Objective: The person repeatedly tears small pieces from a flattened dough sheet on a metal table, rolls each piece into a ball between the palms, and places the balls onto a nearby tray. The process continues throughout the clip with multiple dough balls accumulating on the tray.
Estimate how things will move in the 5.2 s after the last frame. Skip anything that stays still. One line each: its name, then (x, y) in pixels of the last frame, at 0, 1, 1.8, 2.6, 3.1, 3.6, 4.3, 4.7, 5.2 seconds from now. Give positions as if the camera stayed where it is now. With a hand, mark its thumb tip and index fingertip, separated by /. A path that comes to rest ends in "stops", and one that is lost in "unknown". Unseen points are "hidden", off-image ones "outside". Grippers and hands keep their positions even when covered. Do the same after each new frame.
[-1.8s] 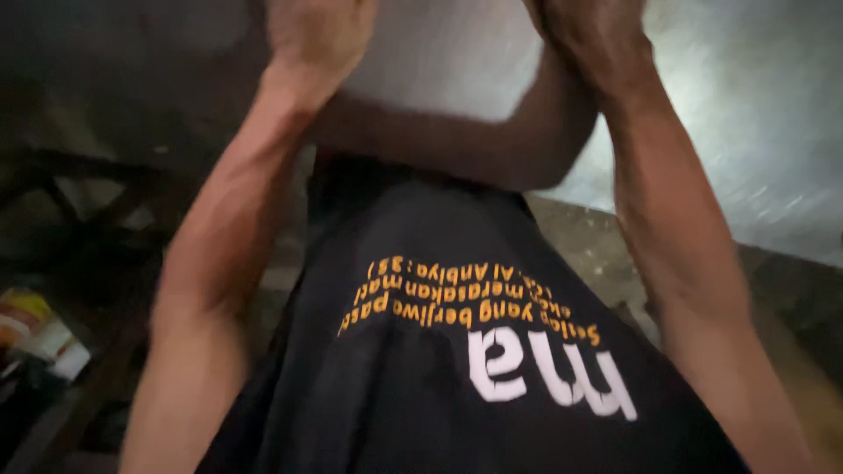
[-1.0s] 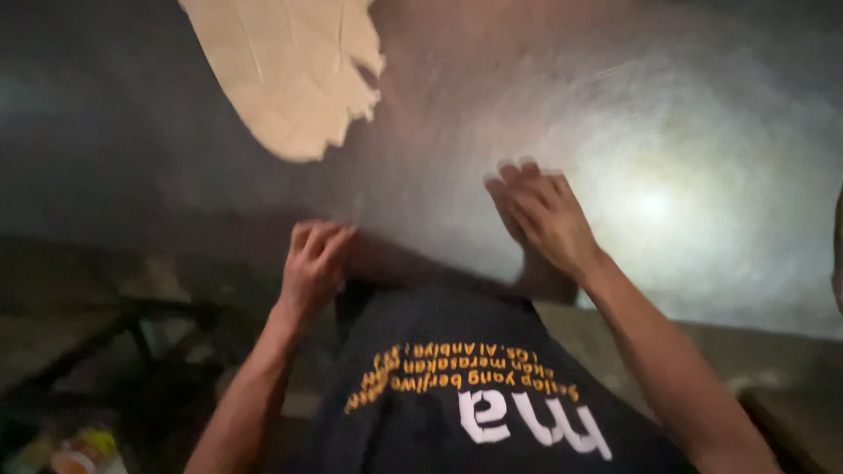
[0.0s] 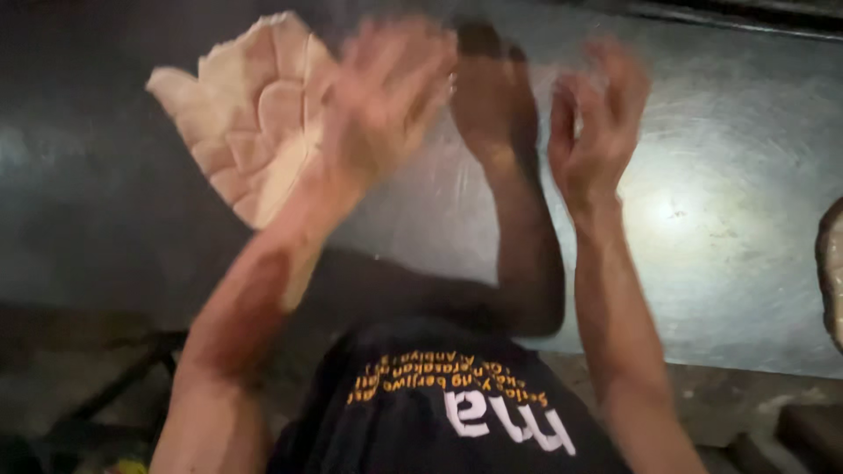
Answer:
small dough piece: hidden hidden hidden (495, 261) hidden hidden (605, 172) hidden hidden
left hand: (441, 89)/(441, 59) (325, 162)/(317, 155) (419, 177)/(424, 173) (395, 197)/(381, 179) (390, 230)/(384, 218) (399, 215)/(393, 202) (425, 203)/(423, 189) (342, 287)/(353, 263) (423, 181)/(406, 137)
right hand: (562, 90)/(564, 78) (489, 168)/(485, 152) (439, 223)/(434, 200) (499, 275)/(501, 263) (485, 213)/(487, 215) (504, 188)/(508, 188) (580, 179)/(588, 162) unknown

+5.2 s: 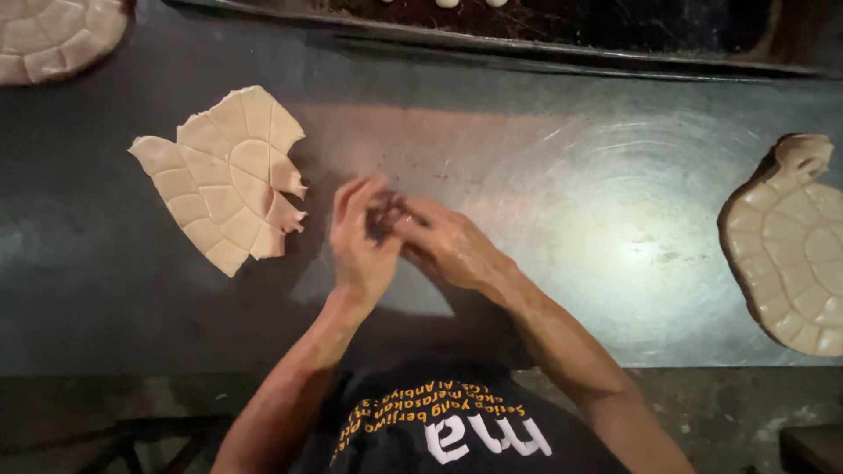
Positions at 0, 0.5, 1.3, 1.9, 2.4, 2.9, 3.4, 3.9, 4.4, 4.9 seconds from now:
small dough piece: hidden hidden hidden (253, 194) (367, 289) (382, 324) (396, 359) hidden hidden hidden
left hand: (399, 220)/(381, 182) (366, 300)/(353, 272) (370, 262)/(358, 243) (284, 211)/(268, 188) (367, 279)/(357, 276) (347, 220)/(361, 227) (351, 261)/(338, 249) (370, 289)/(370, 276) (368, 299)/(370, 288) (348, 294)/(350, 283)
right hand: (408, 242)/(392, 215) (555, 12)/outside unknown

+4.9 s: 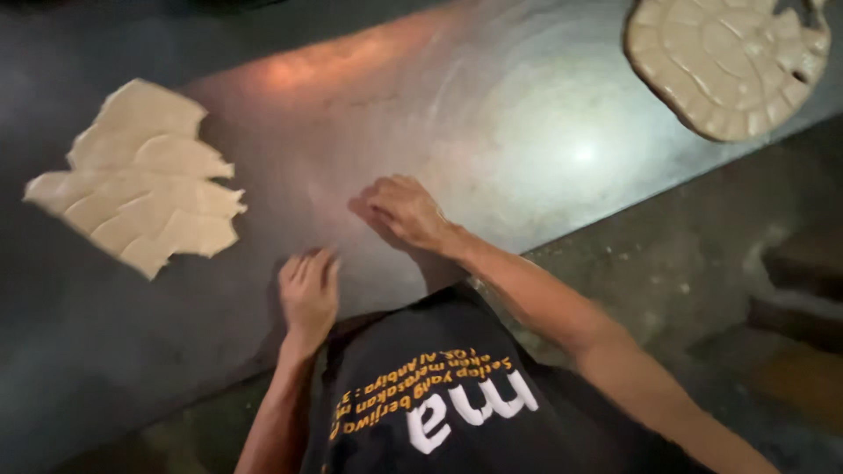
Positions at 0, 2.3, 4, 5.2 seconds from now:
left hand: (332, 265)/(329, 253) (303, 254)/(278, 227) (350, 199)/(329, 165) (305, 193)/(319, 195)

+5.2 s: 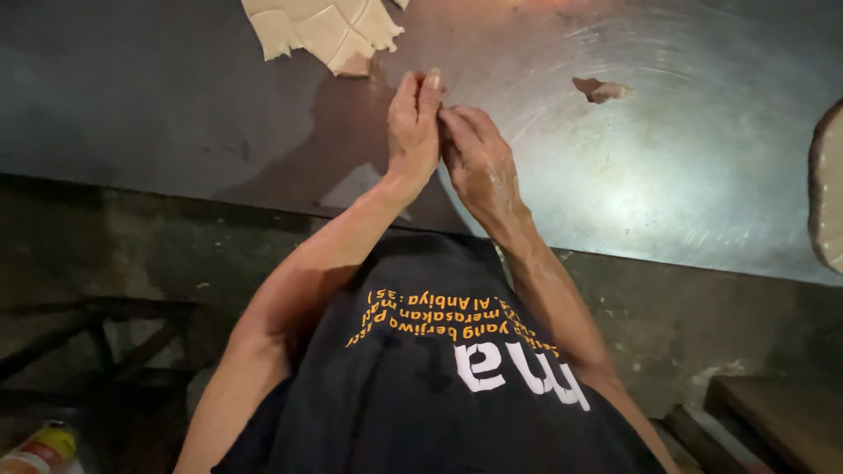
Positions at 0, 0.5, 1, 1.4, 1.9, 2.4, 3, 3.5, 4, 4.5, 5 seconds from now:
small dough piece: hidden hidden hidden hidden hidden hidden hidden (283, 88) (346, 157) (426, 114) hidden
left hand: (434, 81)/(440, 92) (379, 157)/(376, 134) (392, 174)/(396, 158) (413, 179)/(416, 168) (393, 181)/(398, 168) (332, 187)/(330, 168) (402, 96)/(391, 46) (292, 110)/(290, 85) (338, 144)/(341, 144) (427, 107)/(424, 89) (413, 96)/(414, 99)
right hand: (450, 142)/(446, 113) (495, 218)/(502, 204) (483, 162)/(483, 156) (458, 158)/(460, 149) (468, 142)/(473, 140) (473, 167)/(477, 156) outside unknown

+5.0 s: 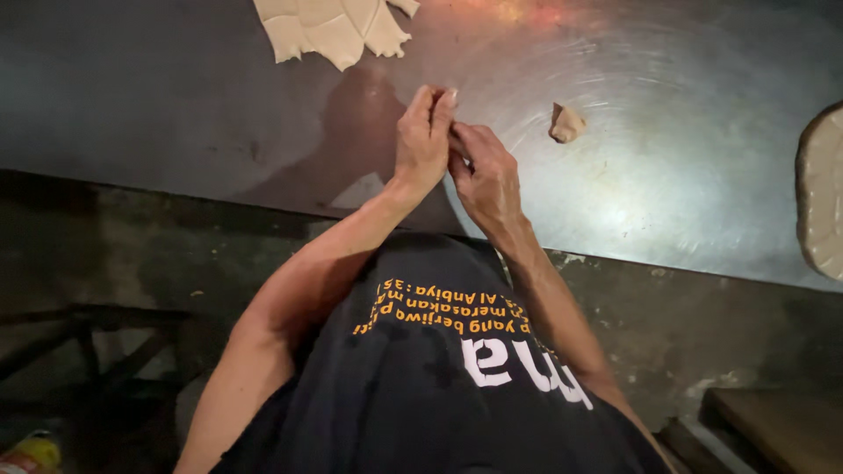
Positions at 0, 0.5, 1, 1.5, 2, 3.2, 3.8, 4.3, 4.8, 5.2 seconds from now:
small irregular dough scrap: (568, 124) (568, 124) (568, 124) (568, 124) (568, 124) (568, 124) (568, 124) (568, 124) (479, 161) hidden
left hand: (449, 97)/(448, 101) (354, 149)/(345, 128) (368, 139)/(363, 125) (392, 124)/(389, 110) (409, 117)/(408, 100) (342, 29)/outside (366, 87)/outside (339, 179)/(320, 124) (471, 127)/(471, 122) (452, 109)/(451, 114)
right hand: (451, 156)/(451, 128) (471, 214)/(478, 200) (471, 156)/(473, 156) (484, 117)/(485, 114) (478, 108)/(482, 104) outside unknown

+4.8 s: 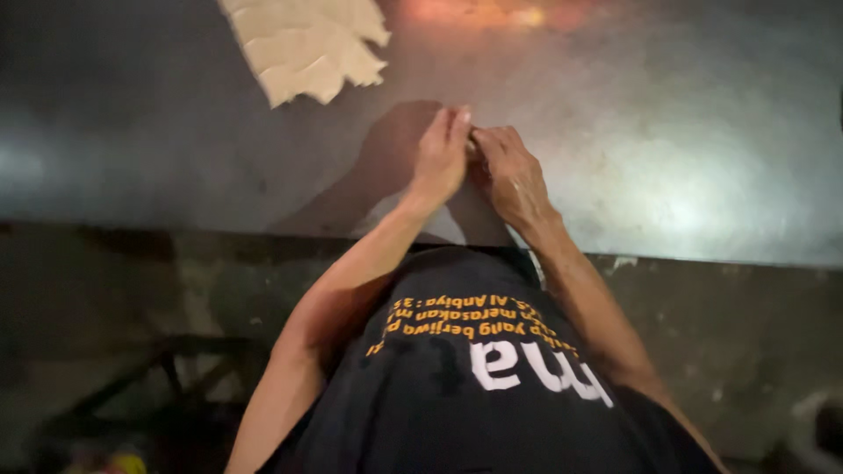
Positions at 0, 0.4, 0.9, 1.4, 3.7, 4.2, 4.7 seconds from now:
small dough piece: hidden hidden hidden hidden hidden (431, 32) (526, 110)
left hand: (463, 117)/(465, 115) (446, 106)/(450, 111) (402, 171)/(397, 143) (417, 169)/(415, 154) (473, 184)/(472, 151) (481, 172)/(479, 143) (459, 156)/(453, 128)
right hand: (483, 164)/(480, 131) (463, 160)/(457, 139) (531, 204)/(540, 196) (542, 141)/(543, 138) unknown

